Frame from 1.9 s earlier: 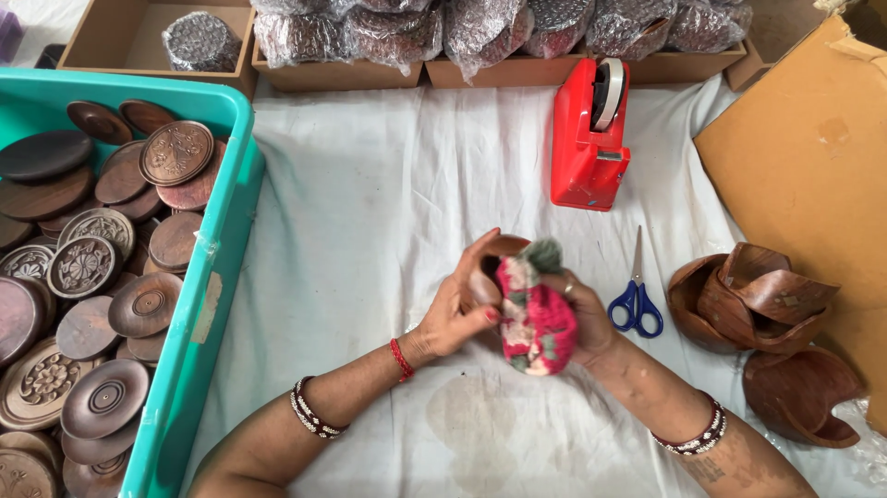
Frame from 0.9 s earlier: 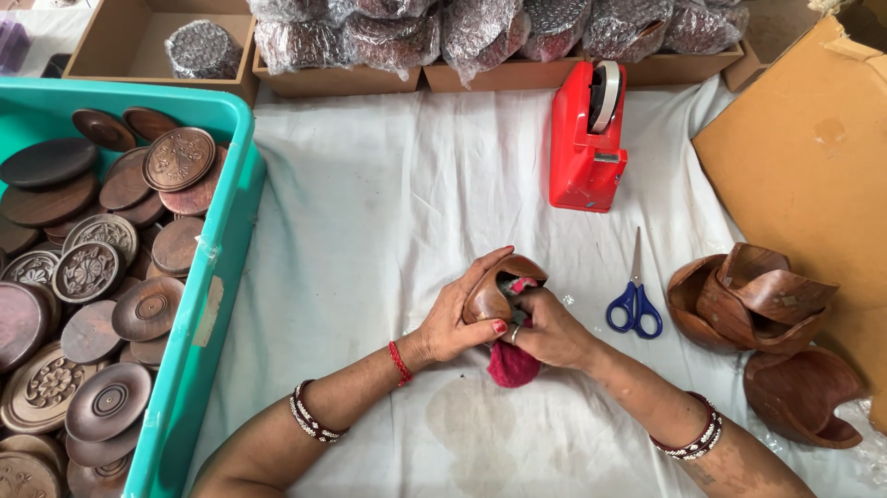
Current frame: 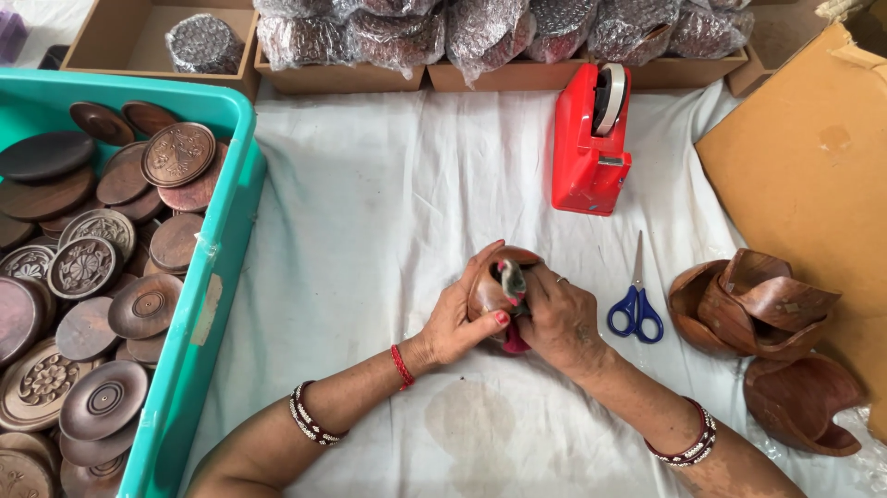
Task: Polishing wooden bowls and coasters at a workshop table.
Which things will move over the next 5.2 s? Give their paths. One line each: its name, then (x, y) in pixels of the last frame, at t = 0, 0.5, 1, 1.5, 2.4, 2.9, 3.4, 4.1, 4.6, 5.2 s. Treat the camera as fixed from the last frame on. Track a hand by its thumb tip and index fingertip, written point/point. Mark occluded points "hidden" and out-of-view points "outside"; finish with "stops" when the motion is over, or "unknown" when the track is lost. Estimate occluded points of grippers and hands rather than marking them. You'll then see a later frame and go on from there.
wooden bowl-shaped coaster holder: (499, 288) (496, 285) (492, 290) (497, 291) (517, 331) (500, 313) (521, 317) (515, 323) (516, 300) (498, 268)
pink and grey polishing cloth: (513, 307) (530, 326) (514, 293) (514, 309) (516, 278) (497, 289) (550, 258) (525, 315) (566, 267) (538, 291)
left hand: (507, 317)/(497, 240) (498, 319)/(496, 239) (494, 313)/(491, 239) (499, 331)/(496, 245) (526, 387)/(512, 276) (521, 369)/(509, 262) (530, 375)/(502, 250) (528, 380)/(502, 251) (509, 332)/(487, 243) (482, 286)/(467, 227)
right hand: (519, 304)/(521, 279) (523, 296)/(504, 283) (506, 309)/(503, 275) (511, 322)/(501, 306) (530, 273)/(530, 257) (501, 320)/(512, 288) (553, 260)/(543, 252) (537, 342)/(545, 301) (581, 261)/(557, 255) (523, 307)/(535, 286)

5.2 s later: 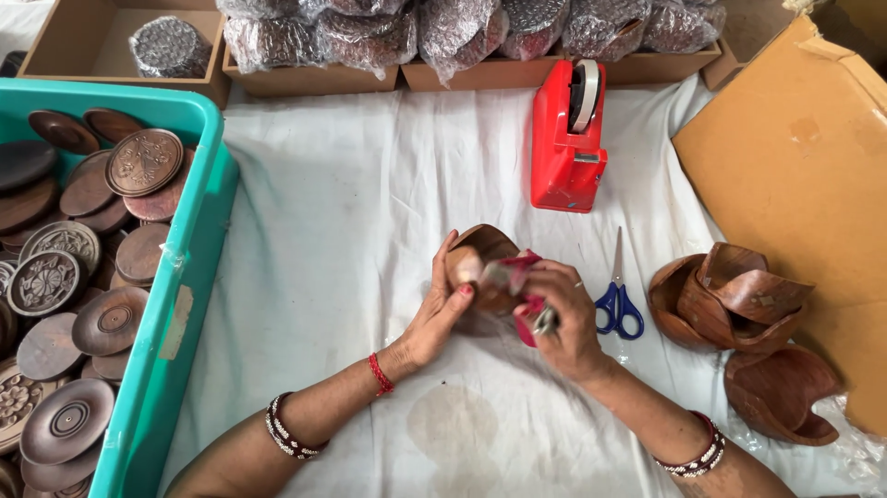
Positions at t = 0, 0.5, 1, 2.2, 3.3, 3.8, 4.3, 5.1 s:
wooden bowl-shaped coaster holder: (484, 271) (520, 308) (524, 305) (516, 314) (520, 297) (511, 320) (515, 308) (516, 305)
pink and grey polishing cloth: (524, 293) (566, 280) (488, 351) (553, 275) (494, 342) (542, 282) (542, 281) (535, 258)
left hand: (467, 291)/(452, 230) (512, 349)/(505, 316) (513, 368)/(516, 309) (522, 370)/(514, 338) (510, 370)/(520, 334) (523, 365)/(519, 337) (521, 362)/(514, 337) (520, 362)/(511, 339)
right hand: (509, 310)/(521, 288) (572, 261)/(563, 272) (495, 374)/(494, 365) (552, 280)/(538, 269) (483, 392)/(490, 349) (538, 313)/(523, 286) (554, 283)/(529, 266) (550, 282)/(528, 263)

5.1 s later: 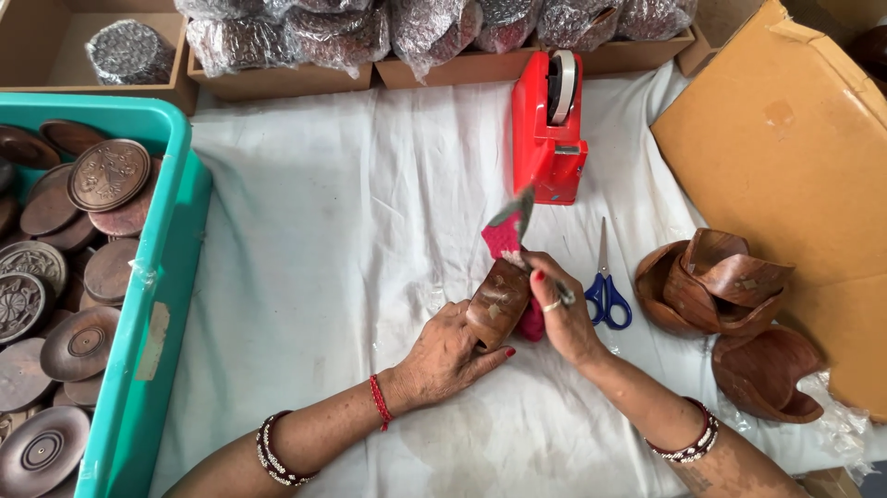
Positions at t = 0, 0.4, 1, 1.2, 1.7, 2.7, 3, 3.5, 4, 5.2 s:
wooden bowl-shaped coaster holder: (499, 303) (497, 292) (489, 291) (484, 294) (497, 318) (490, 321) (479, 310) (496, 300) (487, 307) (470, 289)
pink and grey polishing cloth: (516, 256) (473, 322) (463, 338) (461, 318) (531, 280) (510, 378) (474, 354) (506, 331) (506, 374) (544, 270)
left hand: (505, 361)/(496, 338) (499, 364)/(504, 331) (457, 319)/(482, 304) (459, 340)/(481, 319) (478, 341)/(473, 342) (475, 320)/(494, 265) (471, 304)/(495, 265) (483, 317)/(482, 254) (483, 331)/(476, 258) (442, 282)/(446, 249)
right hand: (531, 280)/(509, 261) (466, 383)/(470, 334) (467, 409)/(457, 343) (475, 362)/(467, 317) (544, 264)/(510, 269) (485, 366)/(479, 347) (465, 389)/(465, 344) (481, 361)/(483, 327) (478, 364)/(490, 349) (544, 251)/(540, 244)

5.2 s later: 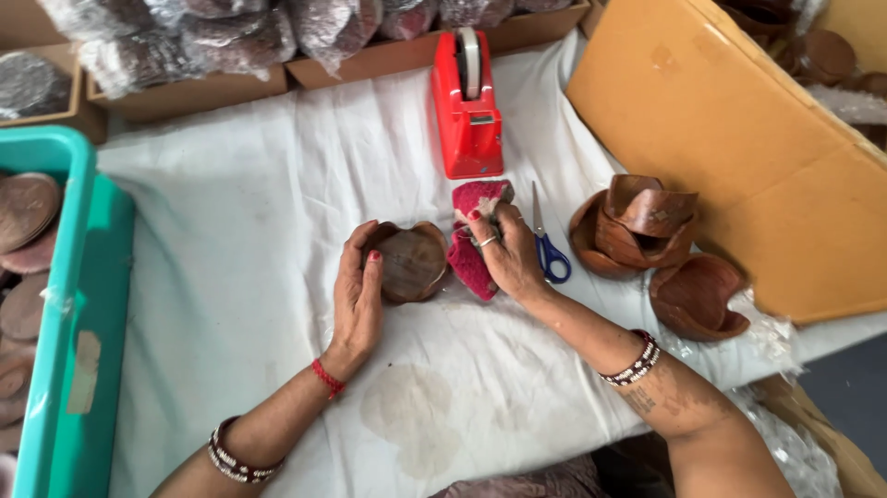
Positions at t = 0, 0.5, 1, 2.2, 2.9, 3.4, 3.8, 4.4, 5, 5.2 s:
left hand: (375, 256)/(377, 226) (391, 275)/(386, 238) outside outside outside (12, 282)/outside outside (18, 282)/outside outside outside
right hand: (472, 216)/(471, 212) (475, 221)/(477, 217) (468, 226)/(490, 228) (464, 232)/(490, 236) stops

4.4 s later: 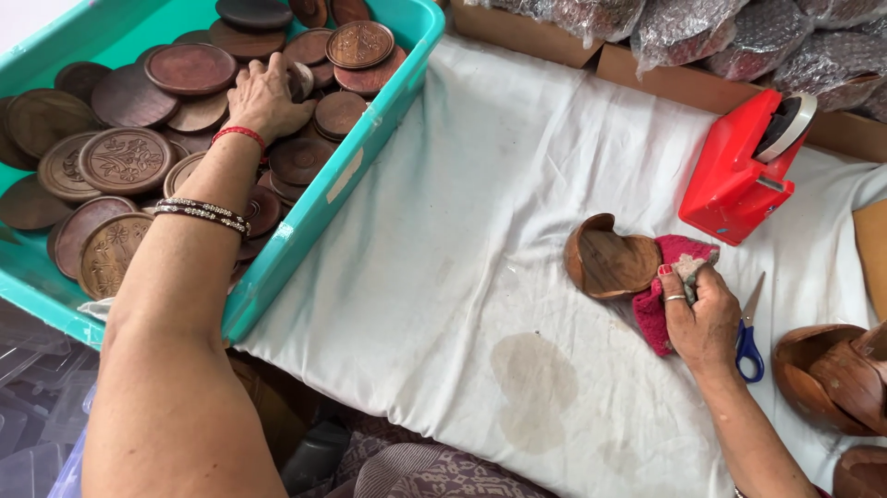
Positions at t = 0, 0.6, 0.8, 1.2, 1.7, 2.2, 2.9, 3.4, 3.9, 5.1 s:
dark coaster with pale floral carving: (294, 80) (245, 60) (198, 53) (180, 33) (203, 125) stops
grey-brown carved coaster: (305, 79) (265, 59) (220, 53) (202, 21) (236, 27) (284, 89) (290, 46) (493, 156) (545, 184) (606, 265)
dark brown leaf-engraved coaster: hidden hidden hidden hidden hidden hidden (284, 80) (462, 179) (472, 244) (472, 237)
left hand: (316, 109)/(281, 66) (286, 97)/(228, 45) (247, 83)/(175, 35) (235, 40)/(165, 17) (271, 65)/(217, 10) (306, 123)/(277, 55) (250, 39)/(270, 27) (461, 146)/(479, 133) (530, 198)/(541, 182) (467, 264)/(489, 220)
right hand: (662, 272)/(680, 285) (662, 272)/(679, 285) (662, 271)/(679, 285) (663, 271)/(680, 283) (662, 271)/(679, 287) (662, 272)/(677, 278) (661, 272)/(677, 283) (662, 274)/(678, 286) (677, 264)/(677, 269) (679, 263)/(679, 276)

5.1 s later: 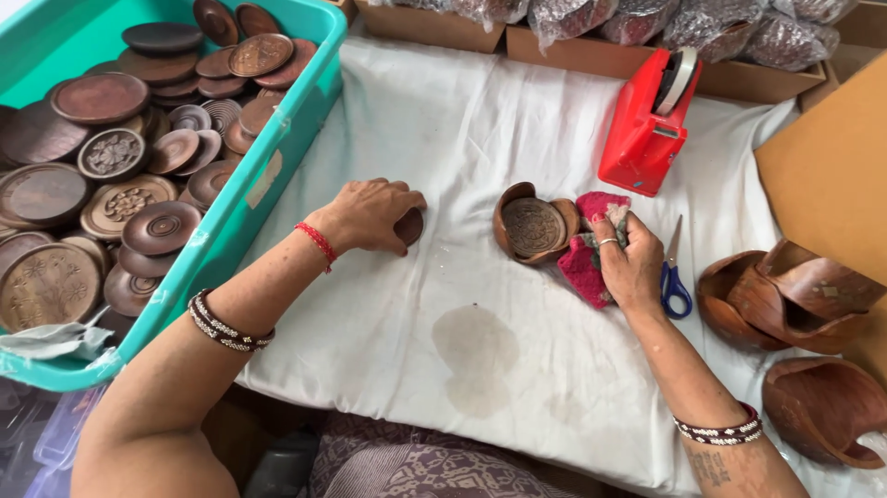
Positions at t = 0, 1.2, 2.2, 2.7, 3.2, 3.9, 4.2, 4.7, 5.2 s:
pink and grey polishing cloth: (590, 246) (595, 259) (601, 261) stops
dark brown leaf-engraved coaster: (406, 225) (389, 217) stops
copper-brown engraved coaster: (261, 55) (265, 56) (182, 47) (127, 41) stops
reddish plain wooden coaster: (291, 68) (299, 77) (178, 83) (106, 87) stops
left hand: (402, 251)/(418, 206) (277, 73)/(268, 53) (103, 18)/outside (295, 70)/(268, 65) (319, 92)/(294, 53) (263, 36)/(239, 3) (245, 62)/(234, 34) (266, 82)/(235, 11) (291, 78)/(260, 55)
right hand: (598, 219)/(602, 232) (595, 240)/(608, 253) (599, 242)/(607, 246) (601, 242)/(608, 247) (598, 241)/(606, 246) (597, 243)/(606, 247) (597, 243)/(605, 247) (598, 242)/(608, 252) (601, 241)/(611, 250)

